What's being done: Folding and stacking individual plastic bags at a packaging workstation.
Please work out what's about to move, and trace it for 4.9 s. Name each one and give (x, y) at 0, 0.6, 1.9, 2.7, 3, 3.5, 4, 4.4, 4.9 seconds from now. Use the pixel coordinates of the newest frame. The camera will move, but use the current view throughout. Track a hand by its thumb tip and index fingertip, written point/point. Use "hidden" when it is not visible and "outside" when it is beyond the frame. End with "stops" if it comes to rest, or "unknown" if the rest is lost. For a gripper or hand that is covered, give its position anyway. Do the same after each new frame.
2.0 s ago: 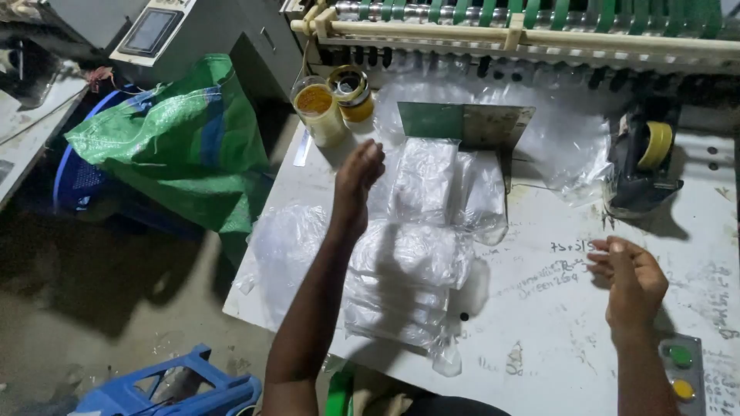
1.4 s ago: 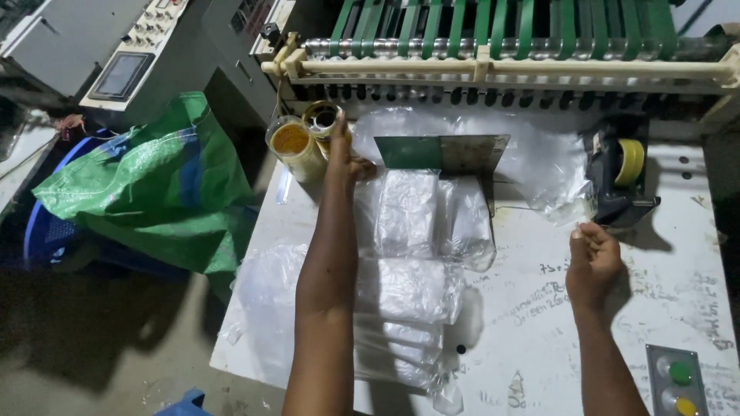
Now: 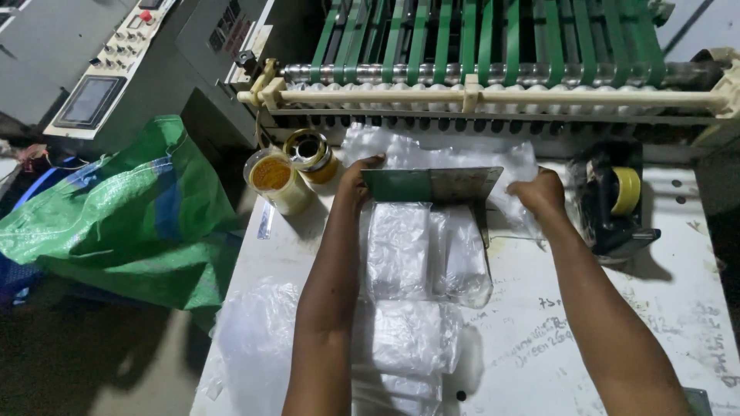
bundle of clear plastic bags: (387, 148) (364, 253) (530, 413) outside outside outside outside outside outside
bundle of clear plastic bags: (511, 185) (544, 281) (559, 292) stops
left hand: (384, 152)/(383, 164) (378, 274)/(358, 246) outside/(482, 403) outside (351, 404)/(336, 394) outside (522, 400)/outside outside outside
right hand: (506, 193)/(523, 179) (547, 362)/(543, 288) outside/(583, 401) outside/(537, 415) outside outside outside outside outside

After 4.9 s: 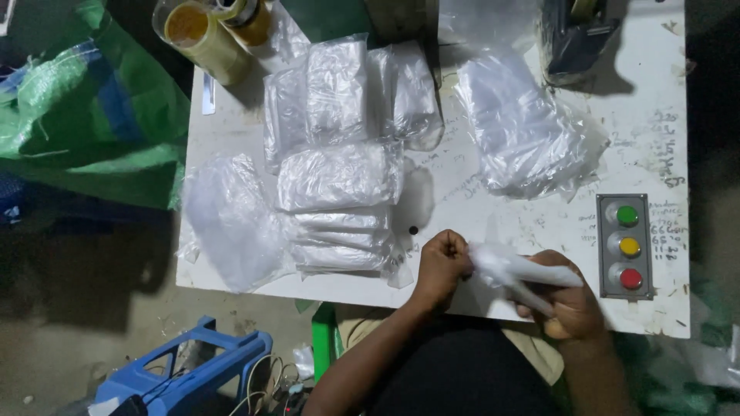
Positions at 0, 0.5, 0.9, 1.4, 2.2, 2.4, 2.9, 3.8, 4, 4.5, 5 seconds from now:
bundle of clear plastic bags: (523, 275) (532, 241) (489, 233) (479, 229) (389, 170) (354, 165) stops
bundle of clear plastic bags: (520, 125) (520, 125) (520, 125) (520, 125) (520, 125) (520, 125) (507, 137) (497, 234) (497, 211) (494, 208) (498, 243)
clear plastic sleeve: (491, 263) (521, 220) (484, 229) (475, 223) hidden hidden hidden hidden hidden hidden hidden
left hand: (471, 265)/(461, 256) (478, 246)/(487, 234) (517, 278)/(517, 272) (506, 285)/(515, 268) (442, 278)/(435, 283) (436, 276)/(430, 282) (437, 262)/(437, 258) (479, 241)/(486, 238) (464, 242)/(463, 227) (467, 237)/(436, 214) (485, 246)/(483, 243)
right hand: (539, 274)/(535, 260) (528, 248)/(534, 231) (518, 238)/(516, 236) (510, 243)/(508, 252) (420, 178)/(415, 174) (458, 130)/(453, 112) (497, 142)/(522, 114) (502, 265)/(497, 249) (520, 246)/(523, 254) (496, 233)/(504, 211) (506, 251)/(509, 226)

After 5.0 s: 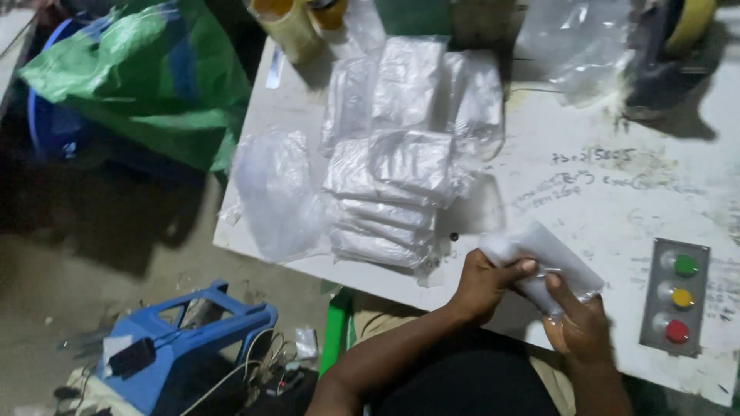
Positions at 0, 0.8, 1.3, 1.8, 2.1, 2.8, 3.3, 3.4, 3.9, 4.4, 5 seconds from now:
bundle of clear plastic bags: (541, 266) (512, 271) outside (586, 301) (618, 299) (572, 292) (541, 311) (545, 307) (556, 281) (596, 257) (548, 239)
clear plastic sleeve: hidden hidden (548, 269) (564, 257) (569, 257) (568, 270) (538, 272) (543, 268) (571, 263) (594, 239) (547, 234)
left hand: (534, 266)/(532, 262) (246, 237)/(249, 240) (530, 249)/(557, 272) (526, 240)/(519, 233) (523, 254)/(523, 251) (539, 264)/(547, 246) (517, 252)/(516, 252) (533, 260)/(522, 245) (514, 270)/(540, 235) (545, 258)/(542, 257) (557, 309)/(562, 297)
right hand: (551, 275)/(556, 250) (514, 275)/(517, 257) (739, 319)/outside (606, 338)/(598, 294) (622, 309)/(627, 279) (587, 316)/(598, 292) (563, 339)/(568, 306) (560, 336)/(566, 305) (581, 310)/(568, 274) (593, 267)/(606, 259) (579, 274)/(567, 297)

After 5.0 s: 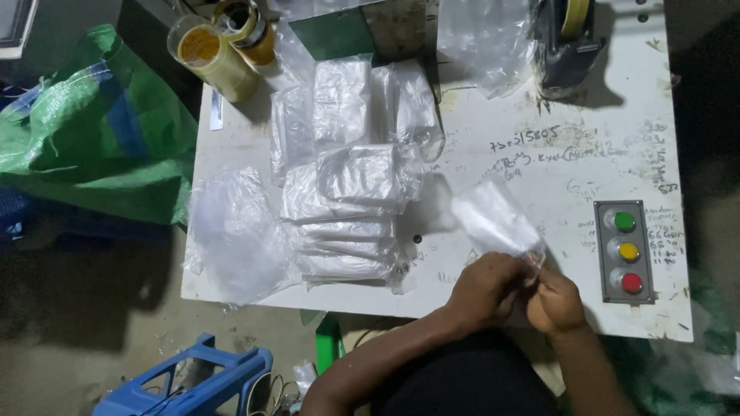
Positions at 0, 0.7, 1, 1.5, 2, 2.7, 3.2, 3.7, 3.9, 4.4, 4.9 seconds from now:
bundle of clear plastic bags: (499, 224) (496, 241) (499, 240) (502, 226) (481, 220) (478, 261) (469, 278) (466, 279) (468, 278) (493, 271) (452, 237)
left hand: (522, 288)/(523, 275) (503, 252)/(503, 218) (479, 255)/(476, 210) (483, 246)/(471, 199) (494, 249)/(496, 243) (454, 234)/(454, 216) (476, 257)/(465, 239) (472, 258)/(466, 257) (468, 258)/(461, 262) (489, 256)/(485, 256) (447, 238)/(445, 234)
right hand: (532, 250)/(526, 275) (549, 194)/(546, 165) (434, 230)/(445, 187) (436, 229)/(446, 181) (567, 200)/(569, 181) (506, 245)/(504, 230) (483, 248)/(478, 242) (480, 255)/(475, 267) (515, 253)/(502, 256) (518, 261)/(506, 254) (588, 12)/(574, 37)

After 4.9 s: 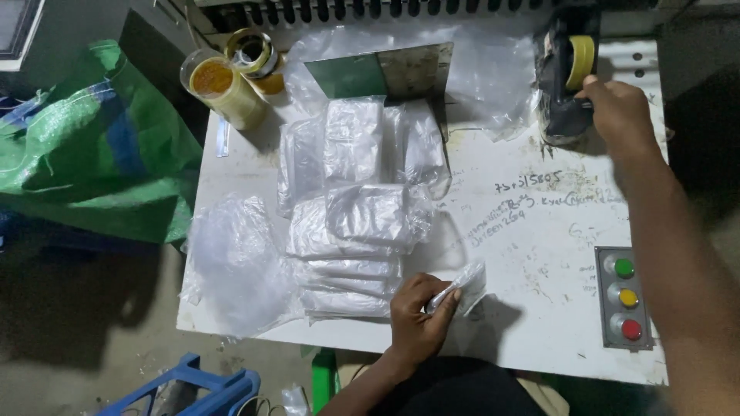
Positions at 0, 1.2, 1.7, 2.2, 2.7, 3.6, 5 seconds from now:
bundle of clear plastic bags: (370, 214) (370, 214) (370, 214) (370, 214) (370, 214) (370, 214) (498, 268)
bundle of clear plastic bags: (460, 289) (495, 308) (493, 322) (477, 300) (486, 320) (474, 274) (511, 171)
left hand: (455, 290)/(453, 285) (466, 291)/(482, 278) (485, 313)/(475, 317) (473, 294)/(460, 280) (472, 312)/(464, 302) (464, 276)/(440, 240) (460, 272)/(463, 267)
right hand: (591, 78)/(577, 99) (500, 294)/(494, 287) (505, 314)/(502, 297) (633, 318)/(664, 304) (636, 312)/(669, 309) (623, 325)/(664, 299) (511, 310)/(509, 269)

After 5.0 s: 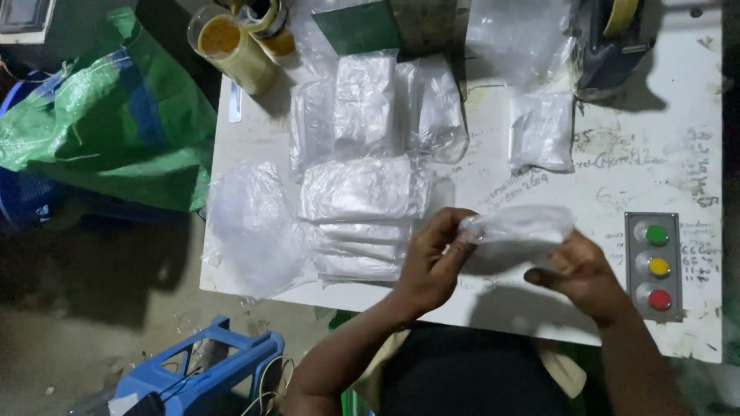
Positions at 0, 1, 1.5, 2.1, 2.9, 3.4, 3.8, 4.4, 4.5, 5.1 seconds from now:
bundle of clear plastic bags: (517, 231) (506, 295) (488, 255) (478, 217) (528, 234) (571, 158) stops
packet of folded plastic bags: (361, 190) (361, 190) (361, 190) (361, 190) (361, 190) (462, 218) (480, 259) (484, 287) (485, 290) (468, 248)
left hand: (473, 233)/(478, 228) (490, 270)/(482, 266) (471, 251)/(466, 255) (488, 236)/(484, 235) (465, 239)/(462, 220) (433, 237)/(441, 235) (458, 234)/(450, 214) (477, 264)/(470, 239) (476, 267)/(469, 259) (458, 245)/(453, 248)
right hand: (530, 276)/(530, 235) (507, 267)/(516, 269) (566, 183)/(556, 181) (622, 89)/(621, 94) (533, 240)/(541, 229) (518, 274)/(525, 206) (523, 271)/(524, 263) (497, 253)/(490, 237) (492, 267)/(495, 263) (582, 150)/(574, 150)

